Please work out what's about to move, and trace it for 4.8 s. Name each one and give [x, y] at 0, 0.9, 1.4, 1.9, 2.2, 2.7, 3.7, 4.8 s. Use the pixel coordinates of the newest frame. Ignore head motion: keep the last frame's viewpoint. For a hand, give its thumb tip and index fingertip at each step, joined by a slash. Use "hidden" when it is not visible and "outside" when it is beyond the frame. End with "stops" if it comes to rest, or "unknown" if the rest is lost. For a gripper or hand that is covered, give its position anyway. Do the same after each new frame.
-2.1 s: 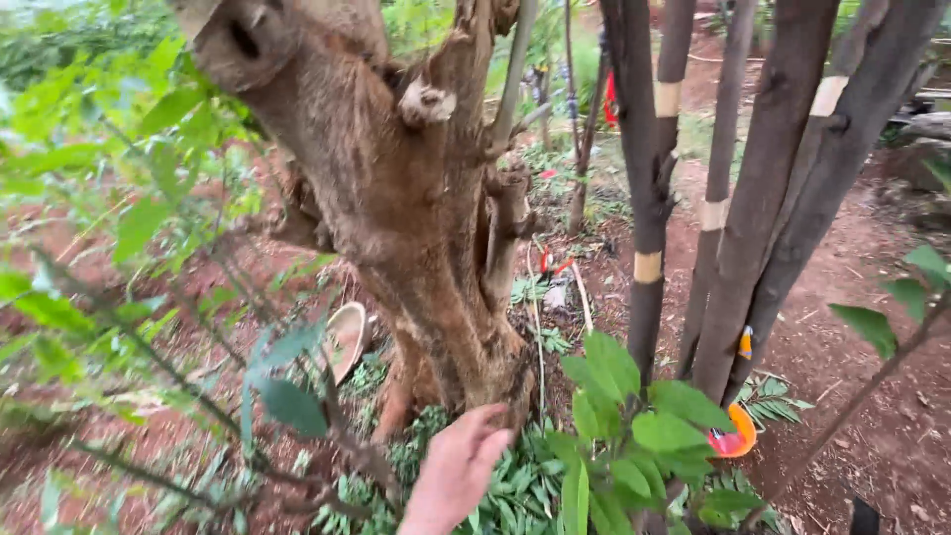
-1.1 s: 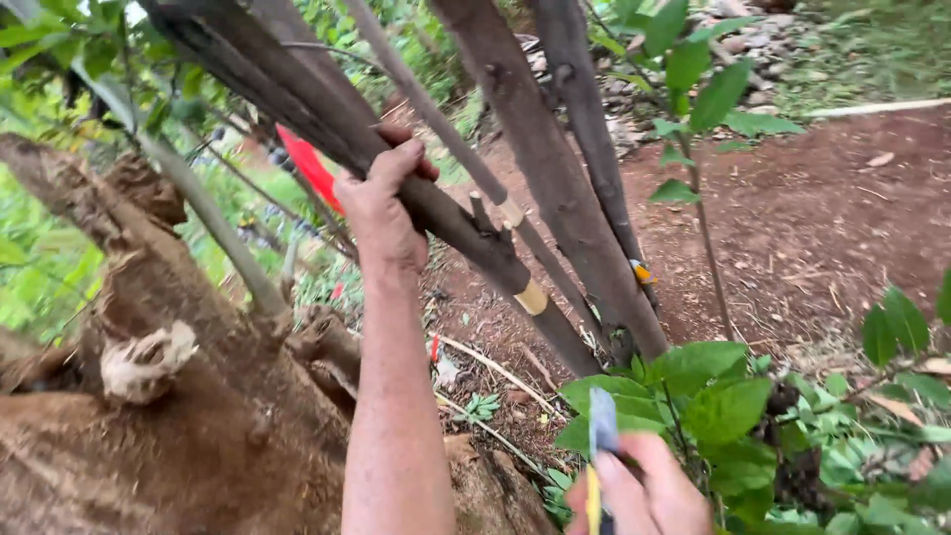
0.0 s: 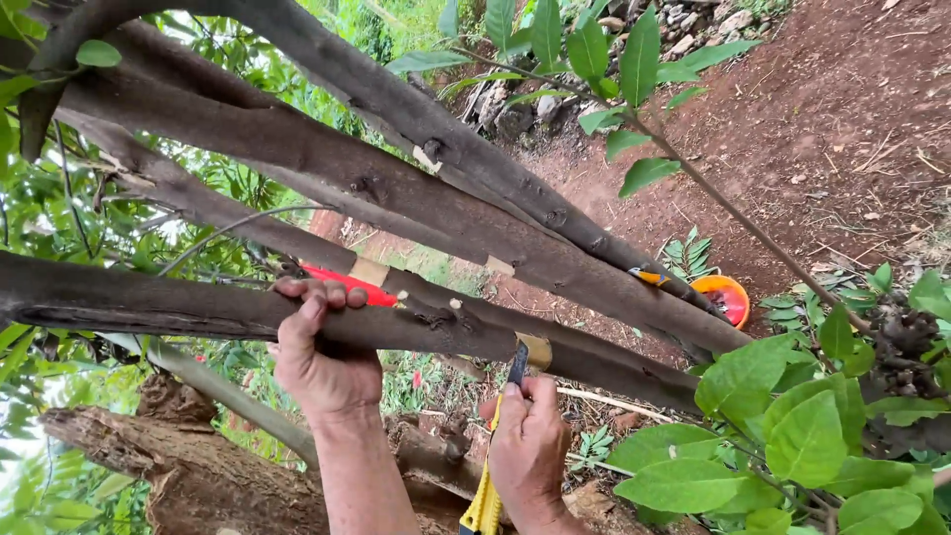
yellow utility knife: [495, 453] [509, 434] [529, 437] [558, 440] [557, 432] [546, 438] [536, 437] [598, 419]
right hand: [515, 392]/[506, 393] [518, 376]/[512, 389] [522, 363]/[521, 382] [534, 355]/[526, 375] [538, 354]/[536, 380] [523, 351]/[515, 375] [521, 357]/[511, 374] [553, 356]/[546, 373]

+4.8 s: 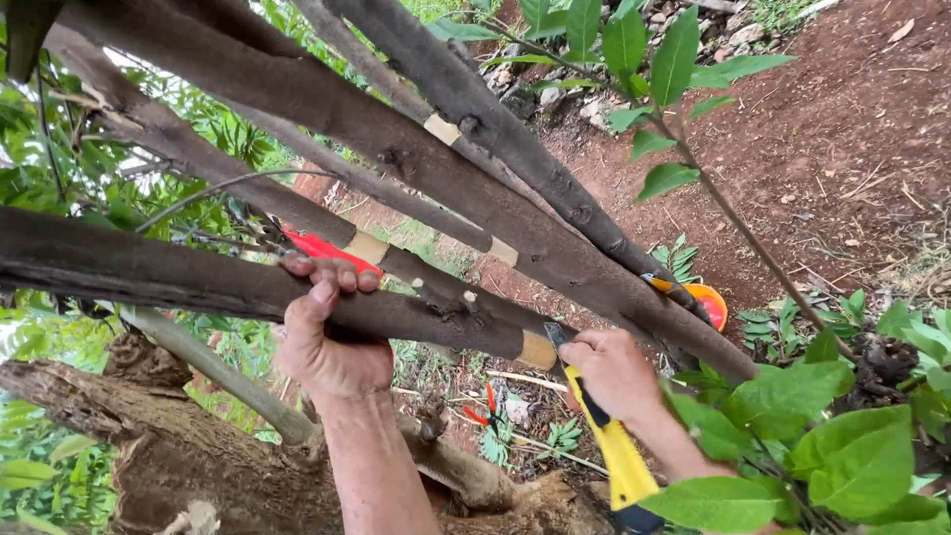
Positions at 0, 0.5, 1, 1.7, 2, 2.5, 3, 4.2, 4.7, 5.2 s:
yellow utility knife: [606, 427] [603, 442] [570, 445] [602, 350] [728, 287] [633, 317] [624, 318] [597, 316] [588, 312] [635, 305]
left hand: [336, 297]/[307, 268] [342, 287]/[313, 268] [347, 280]/[311, 258] [327, 280]/[336, 249] [506, 381]/[466, 353] [538, 364]/[525, 333] [537, 368]/[530, 335] [546, 370]/[533, 338] [544, 363]/[538, 336] [560, 371]/[545, 344]
right hand: [566, 358]/[555, 375] [560, 373]/[554, 401] [538, 356]/[532, 380] [591, 331]/[572, 319] [600, 332]/[599, 323] [589, 368]/[572, 352] [566, 362]/[564, 355] [552, 352]/[555, 353] [540, 355]/[553, 353] [565, 346]/[574, 341]

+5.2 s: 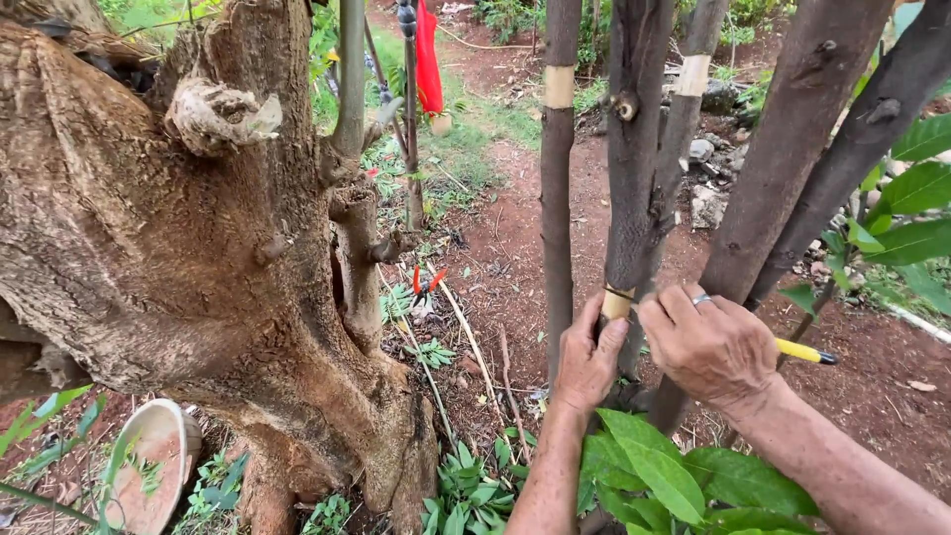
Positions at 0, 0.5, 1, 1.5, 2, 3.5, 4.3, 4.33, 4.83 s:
yellow utility knife: [743, 337] [729, 364] [805, 424] [564, 430] [582, 400] [591, 394] [584, 375] [588, 376] [611, 388]
left hand: [619, 316]/[616, 290] [610, 318]/[609, 289] [603, 315]/[613, 289] [576, 239]/[596, 206] [644, 188]/[634, 175] [618, 197]/[598, 179] [614, 193]/[563, 189] [610, 194]/[538, 192] [631, 192]/[632, 185]
right hand: [654, 308]/[661, 312] [641, 321]/[654, 330] [711, 329]/[729, 353] [595, 382]/[583, 387] [618, 335]/[607, 341] [616, 321]/[608, 328] [621, 305]/[603, 312] [623, 305]/[605, 313] [619, 299]/[609, 305]

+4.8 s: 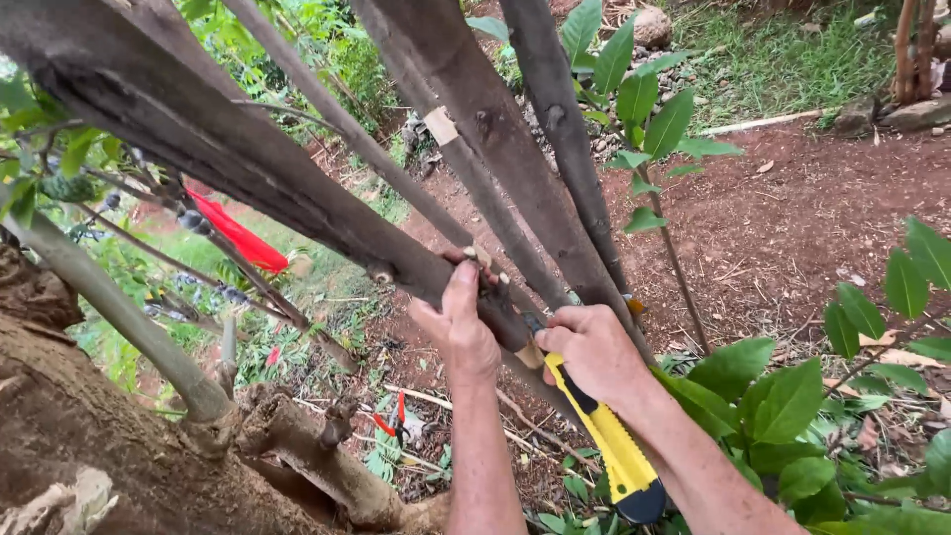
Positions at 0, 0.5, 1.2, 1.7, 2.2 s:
yellow utility knife: [597, 416] [540, 441] [810, 493] [712, 392] [657, 335]
left hand: [473, 270]/[469, 259] [479, 267]/[458, 281] unknown
right hand: [540, 341]/[538, 349] [538, 357]/[526, 365] [774, 383]/[750, 378] [608, 352]/[600, 337] [584, 371]/[593, 365]

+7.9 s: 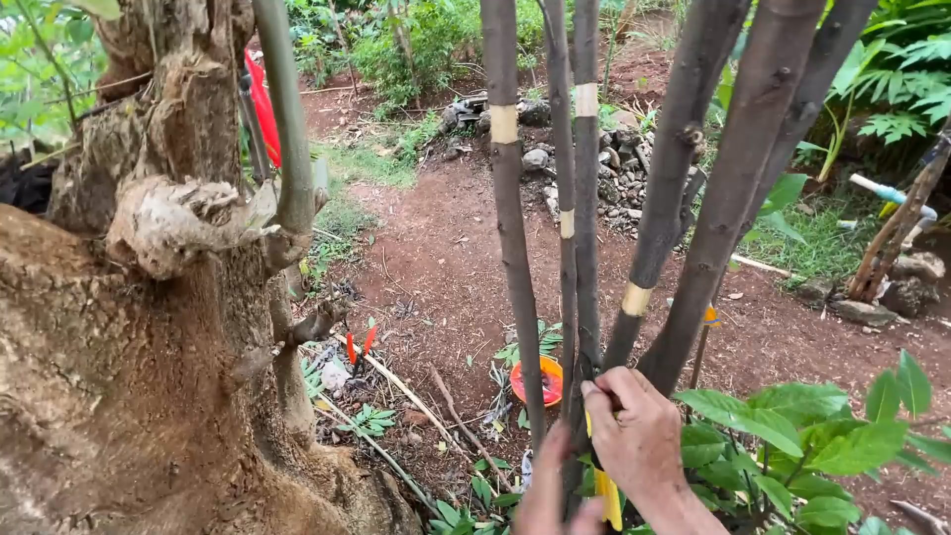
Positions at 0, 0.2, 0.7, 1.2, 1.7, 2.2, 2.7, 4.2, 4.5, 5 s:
yellow utility knife: [602, 473] [681, 464] [781, 393] [747, 379] [711, 374] [751, 394] [766, 390] [768, 412] [738, 387] [686, 376]
left hand: [604, 495]/[563, 424] [661, 448]/[620, 378] [611, 294]/[621, 271] [634, 294]/[650, 280] [633, 295]/[648, 280] [624, 296]/[645, 282] [630, 300]/[647, 283] [627, 301]/[645, 283] [601, 323]/[620, 326] [616, 314]/[625, 338]
right hand: [592, 385]/[596, 401] [637, 359]/[641, 370] [673, 342]/[691, 325] [655, 313]/[684, 328] [635, 295]/[651, 329] [668, 319]/[696, 349] [665, 327]/[700, 347] [674, 323]/[702, 346] [667, 327]/[690, 341] [634, 360]/[655, 336]

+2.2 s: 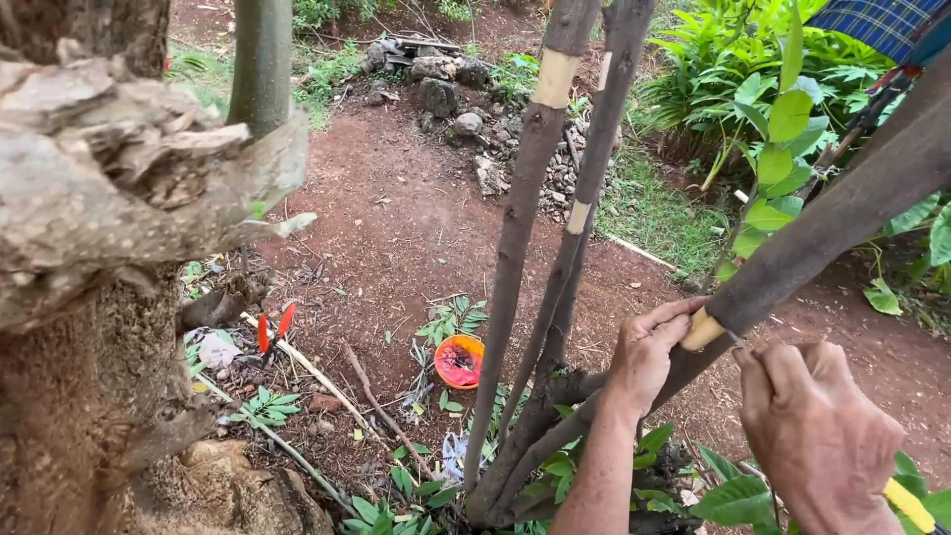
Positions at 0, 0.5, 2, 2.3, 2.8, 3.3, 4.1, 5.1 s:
yellow utility knife: [854, 453] [864, 448] [862, 471] [820, 437] [769, 423] [758, 393] [745, 374] [750, 372]
left hand: [688, 317]/[707, 302] [694, 323]/[709, 304] [688, 324]/[705, 303] [679, 355]/[688, 356] [693, 344]/[701, 373] [702, 323]/[713, 326] [701, 309]/[711, 326] [709, 307]/[706, 334]
right hand: [742, 352]/[773, 389] [733, 359]/[772, 386] [741, 355]/[770, 384] [730, 357]/[757, 376] [692, 394]/[710, 365] [861, 225]/[851, 236] [858, 230]/[814, 206] [858, 228]/[822, 204]

